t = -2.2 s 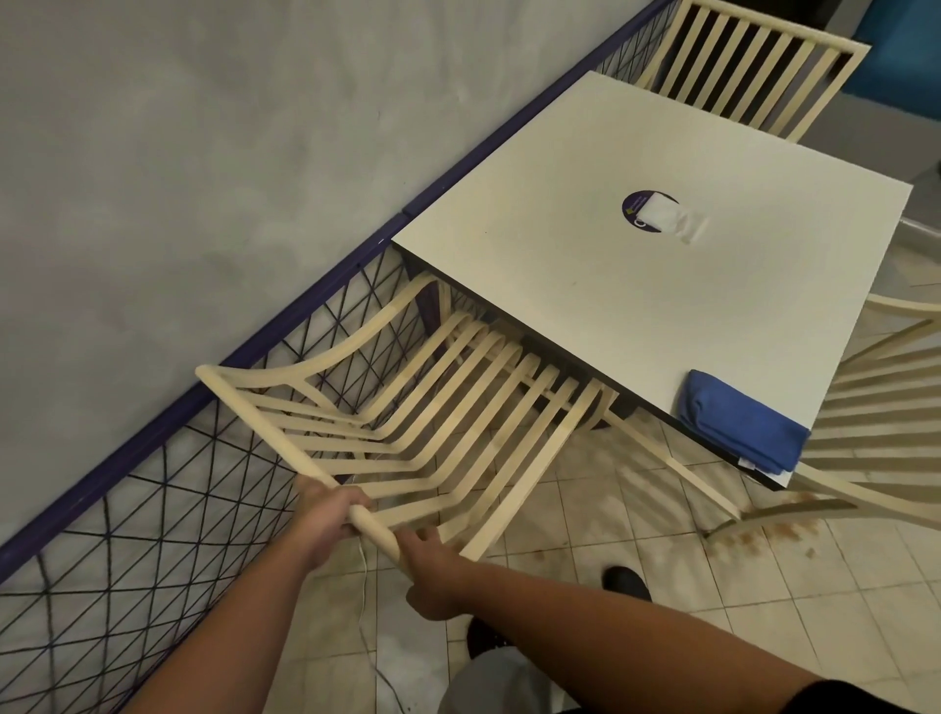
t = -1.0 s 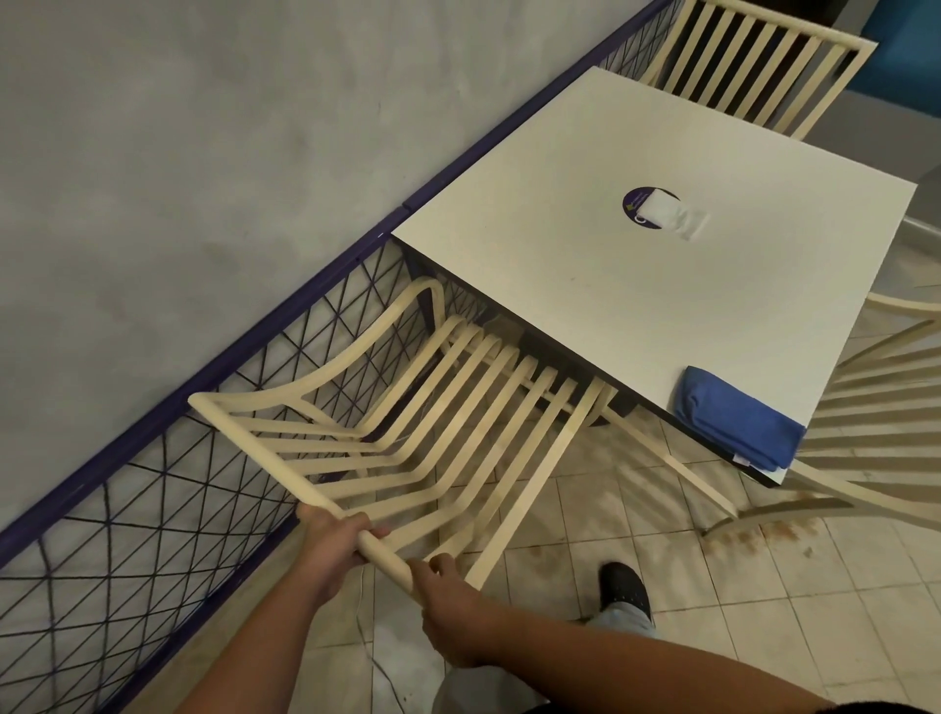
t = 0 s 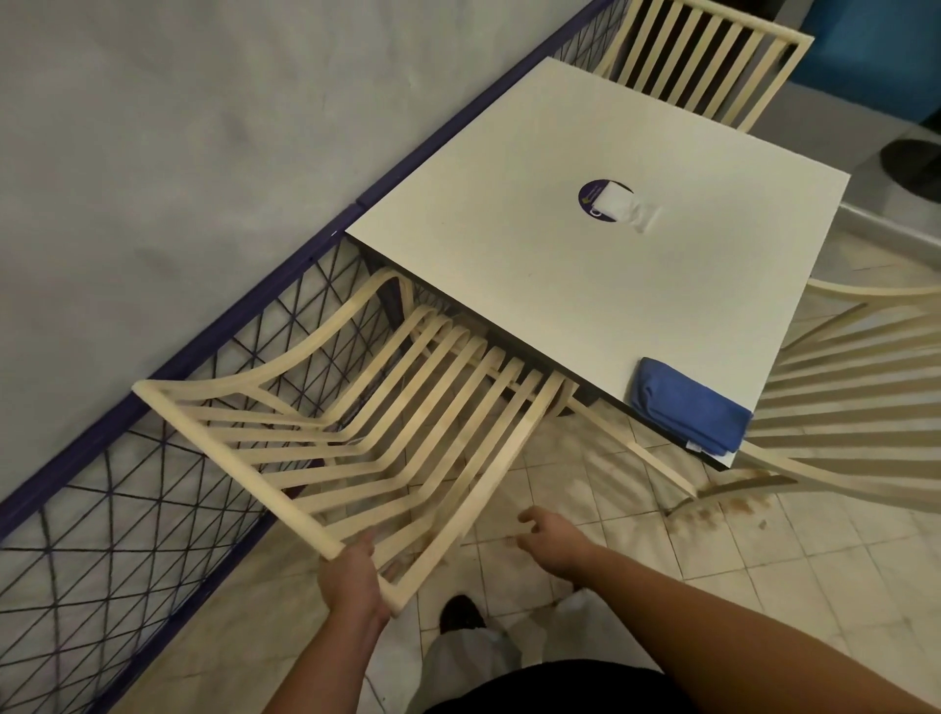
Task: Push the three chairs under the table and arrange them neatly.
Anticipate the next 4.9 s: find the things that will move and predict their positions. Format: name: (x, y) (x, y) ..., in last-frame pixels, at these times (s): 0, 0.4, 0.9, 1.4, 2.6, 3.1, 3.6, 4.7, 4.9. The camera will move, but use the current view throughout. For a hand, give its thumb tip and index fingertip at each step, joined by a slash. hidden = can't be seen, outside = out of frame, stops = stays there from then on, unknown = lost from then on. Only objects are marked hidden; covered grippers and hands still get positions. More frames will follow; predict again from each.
cream slatted armchair: (360, 439) (370, 445) (404, 451) (410, 461) (404, 452) (413, 460) (465, 451) stops
cream slatted armchair: (841, 405) (841, 405) (841, 405) (855, 401) (872, 428) (884, 444) (930, 439) (923, 382) (904, 387)
left hand: (382, 534)/(367, 540) (374, 540)/(364, 546) (400, 575)/(361, 570) (400, 586)/(350, 573) (400, 558)/(363, 546) (440, 588)/(398, 578) (794, 546)/(789, 547) outside outside
right hand: (516, 538)/(518, 517) (655, 524)/(658, 504) (850, 500)/(837, 465) (907, 514)/(889, 493) (939, 543)/(915, 507) (856, 569)/(854, 535) outside outside outside

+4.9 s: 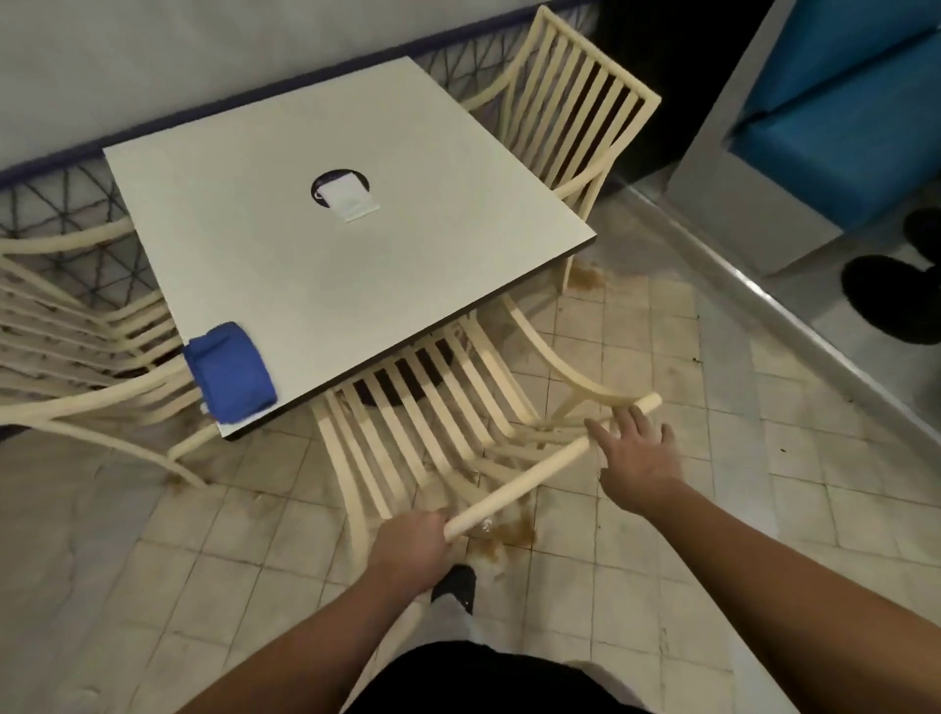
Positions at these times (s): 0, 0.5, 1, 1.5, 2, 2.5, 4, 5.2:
cream slatted armchair: (459, 434) (476, 426) (477, 423) (457, 414) (452, 410) (450, 411) (444, 413) (416, 414)
left hand: (448, 539)/(449, 527) (479, 520)/(442, 508) (489, 536)/(443, 547) (439, 518)/(410, 523) (444, 511)/(413, 518) (443, 511)/(415, 517) (446, 511)/(419, 519) (676, 271)/(663, 286)
right hand: (599, 464)/(588, 416) (630, 416)/(620, 409) (632, 418)/(623, 403) (604, 413)/(601, 403) (607, 406)/(600, 392) (604, 405)/(599, 391) (605, 406)/(600, 391) (733, 262)/(722, 268)

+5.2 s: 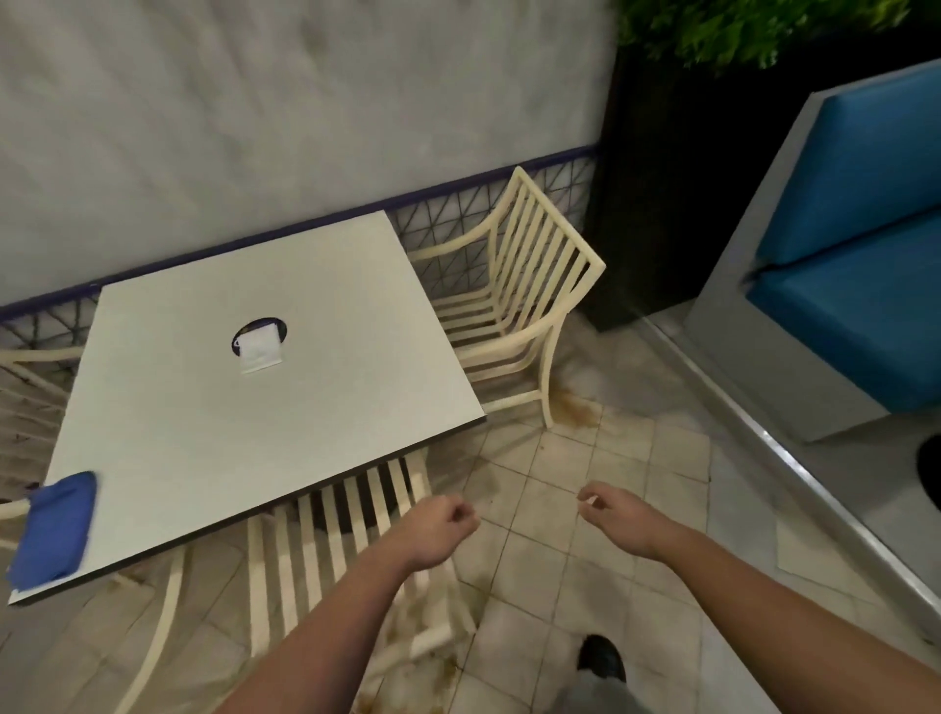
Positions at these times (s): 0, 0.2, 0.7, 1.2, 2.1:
cream slatted armchair: (503, 302) (503, 302) (503, 302) (503, 302) (492, 271)
left hand: (485, 511)/(478, 522) (564, 444)/(555, 457) (584, 356)/(580, 367) (511, 323)/(515, 329) (466, 344)/(472, 358)
right hand: (585, 499)/(582, 498) (659, 420)/(655, 422) (674, 315)/(666, 317) (593, 249)/(601, 245) (573, 250)/(572, 250)

